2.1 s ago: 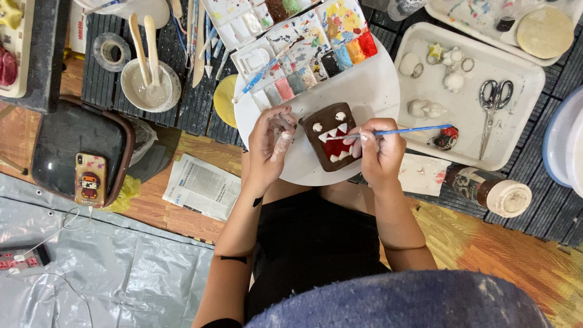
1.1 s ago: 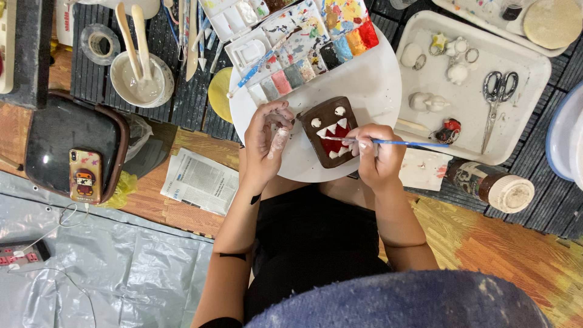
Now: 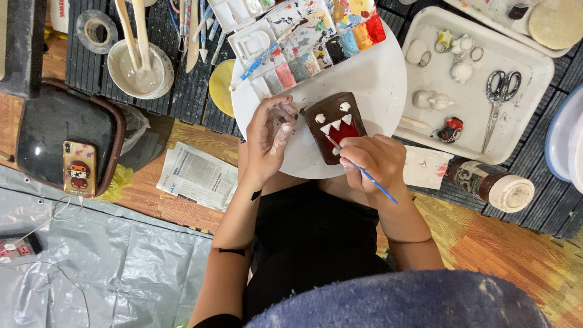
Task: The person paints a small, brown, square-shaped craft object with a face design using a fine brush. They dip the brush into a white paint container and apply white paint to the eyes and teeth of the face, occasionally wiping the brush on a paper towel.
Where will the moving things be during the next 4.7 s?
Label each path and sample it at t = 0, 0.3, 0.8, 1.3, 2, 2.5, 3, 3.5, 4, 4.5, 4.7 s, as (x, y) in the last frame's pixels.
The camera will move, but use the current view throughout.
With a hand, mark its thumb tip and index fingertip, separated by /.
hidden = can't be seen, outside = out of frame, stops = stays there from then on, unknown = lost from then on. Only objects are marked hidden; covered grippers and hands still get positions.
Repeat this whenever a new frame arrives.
thin blue-handled paintbrush: (363, 170) (362, 171) (366, 173) (390, 139) (391, 136) (400, 136) (406, 135) (439, 131) (405, 126) (410, 123) (412, 124)
right hand: (342, 149)/(344, 148) (340, 150)/(342, 147) (345, 146)/(347, 148) (366, 131)/(364, 129) (364, 128)/(364, 125) (373, 127)/(373, 124) (379, 126)/(378, 123) (423, 124)/(420, 121) (382, 121)/(380, 121) (386, 118)/(384, 118) (392, 118)/(388, 117)

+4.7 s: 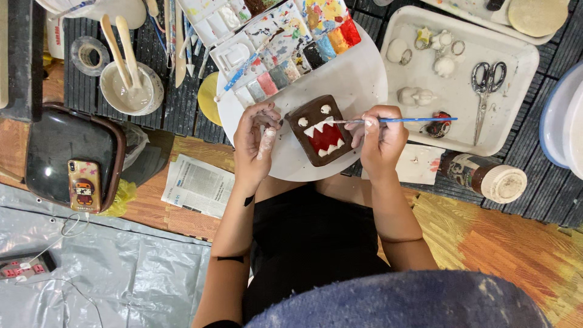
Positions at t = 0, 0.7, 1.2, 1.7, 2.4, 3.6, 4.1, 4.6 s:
thin blue-handled paintbrush: (392, 120) (376, 156) (370, 159) (371, 159) (382, 135) (395, 128) (436, 131) (417, 74)
right hand: (371, 116)/(369, 116) (354, 139)/(357, 136) (349, 142)/(351, 138) (349, 140)/(351, 138) (358, 130)/(359, 126) (370, 123)/(370, 120) (430, 128)/(421, 124) (411, 68)/(409, 64)

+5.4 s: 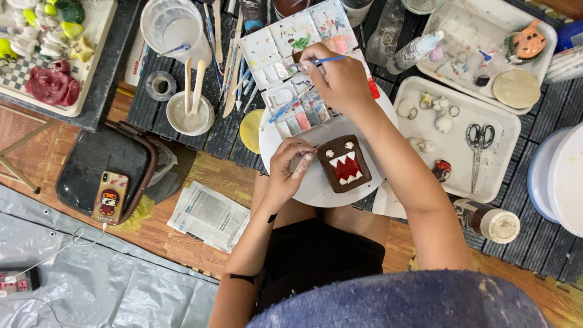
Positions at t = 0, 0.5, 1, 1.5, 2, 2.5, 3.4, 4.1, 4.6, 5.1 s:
thin blue-handled paintbrush: (319, 61) (416, 152) (398, 178) (394, 179) (395, 181) (396, 181) (399, 182) (402, 181) (415, 181) (399, 185)
left hand: (315, 153)/(315, 146) (329, 181)/(319, 142) (339, 207)/(328, 145) (341, 209)/(329, 146) (340, 208)/(329, 145) stops
right hand: (302, 63)/(302, 59) (410, 150)/(405, 152) (390, 180)/(383, 178) (383, 178)/(379, 177) (386, 182)/(380, 180) (384, 183)/(378, 182) (386, 182)/(379, 182) (389, 182)/(382, 181) (406, 182)/(398, 180) (381, 183)/(381, 183)

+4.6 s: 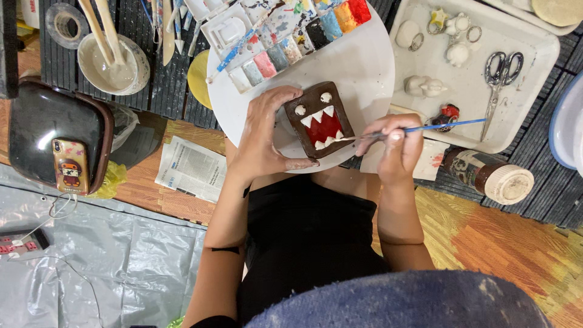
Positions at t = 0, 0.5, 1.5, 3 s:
thin blue-handled paintbrush: (410, 129) (390, 133) (386, 133) (383, 134)
right hand: (399, 132)/(389, 128) (368, 133)/(369, 131) (364, 132)/(364, 131) (364, 132)/(364, 132)

